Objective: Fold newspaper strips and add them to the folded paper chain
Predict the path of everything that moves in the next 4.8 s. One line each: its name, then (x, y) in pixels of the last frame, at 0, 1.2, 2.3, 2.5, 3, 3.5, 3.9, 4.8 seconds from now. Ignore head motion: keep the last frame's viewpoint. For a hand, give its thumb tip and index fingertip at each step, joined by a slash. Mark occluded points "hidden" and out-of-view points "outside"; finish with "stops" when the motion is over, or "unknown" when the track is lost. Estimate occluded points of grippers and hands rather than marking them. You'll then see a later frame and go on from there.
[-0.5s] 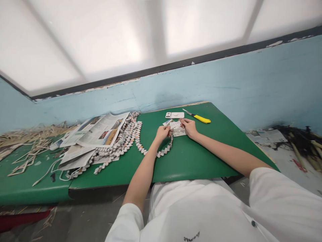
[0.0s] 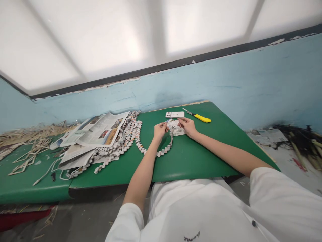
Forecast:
left hand: (168, 122)/(168, 124) (172, 125)/(172, 123) (176, 127)/(176, 132) (177, 127)/(176, 132) (177, 128)/(176, 133) (177, 128)/(174, 133) (177, 126)/(172, 131) (177, 128)/(176, 133)
right hand: (178, 120)/(178, 120) (179, 123)/(178, 121) (176, 124)/(173, 126) (176, 124)/(173, 127) (176, 124)/(173, 127) (181, 118)/(180, 122) (176, 123)/(175, 126) (179, 120)/(179, 123)

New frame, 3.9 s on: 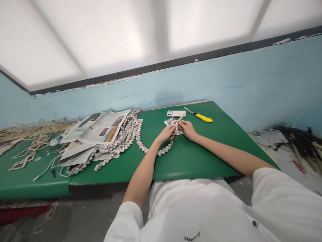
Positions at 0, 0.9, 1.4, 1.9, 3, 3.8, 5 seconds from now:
right hand: (178, 121)/(176, 125) (180, 119)/(180, 122) (178, 120)/(178, 126) (184, 116)/(180, 117) (179, 120)/(178, 124) (179, 124)/(174, 120) (178, 123)/(174, 122)

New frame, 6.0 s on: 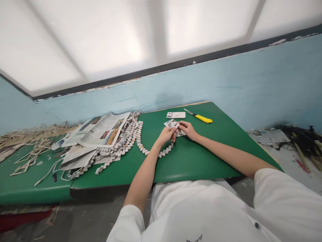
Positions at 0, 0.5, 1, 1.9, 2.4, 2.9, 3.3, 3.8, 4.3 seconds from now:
folded newspaper strip: (177, 126) (176, 125) (176, 126) (173, 126) (172, 125) (172, 126) (172, 125) (170, 123) (170, 123)
left hand: (177, 127)/(176, 133) (176, 126)/(176, 133) (177, 128)/(176, 134) (173, 126)/(173, 132) (171, 125)/(172, 130) (171, 124)/(171, 129) (172, 126)/(173, 130) (171, 125)/(172, 129) (169, 124)/(170, 128)
right hand: (178, 126)/(176, 126) (177, 124)/(174, 125) (177, 123)/(178, 131) (175, 126)/(176, 133) (175, 126)/(176, 134) (174, 127)/(176, 135) stops

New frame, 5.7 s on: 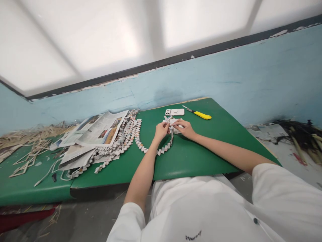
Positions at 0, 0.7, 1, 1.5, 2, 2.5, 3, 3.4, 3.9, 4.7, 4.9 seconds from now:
left hand: (170, 123)/(170, 127) (171, 123)/(171, 128) (172, 125)/(172, 129) (173, 122)/(171, 126) (174, 122)/(173, 126) (173, 122)/(172, 125) (176, 128)/(175, 130) (176, 127)/(175, 131) (178, 126)/(177, 129) stops

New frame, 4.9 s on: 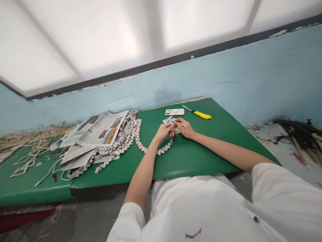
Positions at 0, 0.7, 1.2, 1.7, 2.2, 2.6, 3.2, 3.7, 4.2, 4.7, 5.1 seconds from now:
right hand: (177, 124)/(170, 122) (175, 125)/(172, 126) (174, 123)/(176, 129) (175, 123)/(176, 129) (175, 124)/(173, 124) (175, 124)/(173, 124) (176, 125)/(174, 126) (175, 124)/(173, 124) (175, 123)/(175, 125) (175, 124)/(177, 126) (175, 124)/(174, 123)

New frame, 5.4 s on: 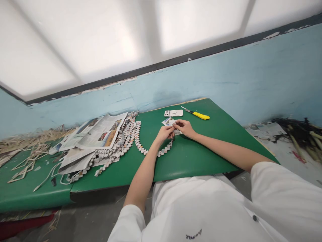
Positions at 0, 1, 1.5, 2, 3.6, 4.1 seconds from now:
left hand: (175, 127)/(176, 131) (174, 126)/(175, 128) (174, 129)/(172, 122) unknown
right hand: (174, 125)/(174, 125) (174, 126)/(170, 125) (173, 129)/(172, 128) (173, 128)/(178, 135) (173, 127)/(176, 133) (173, 127)/(176, 133)

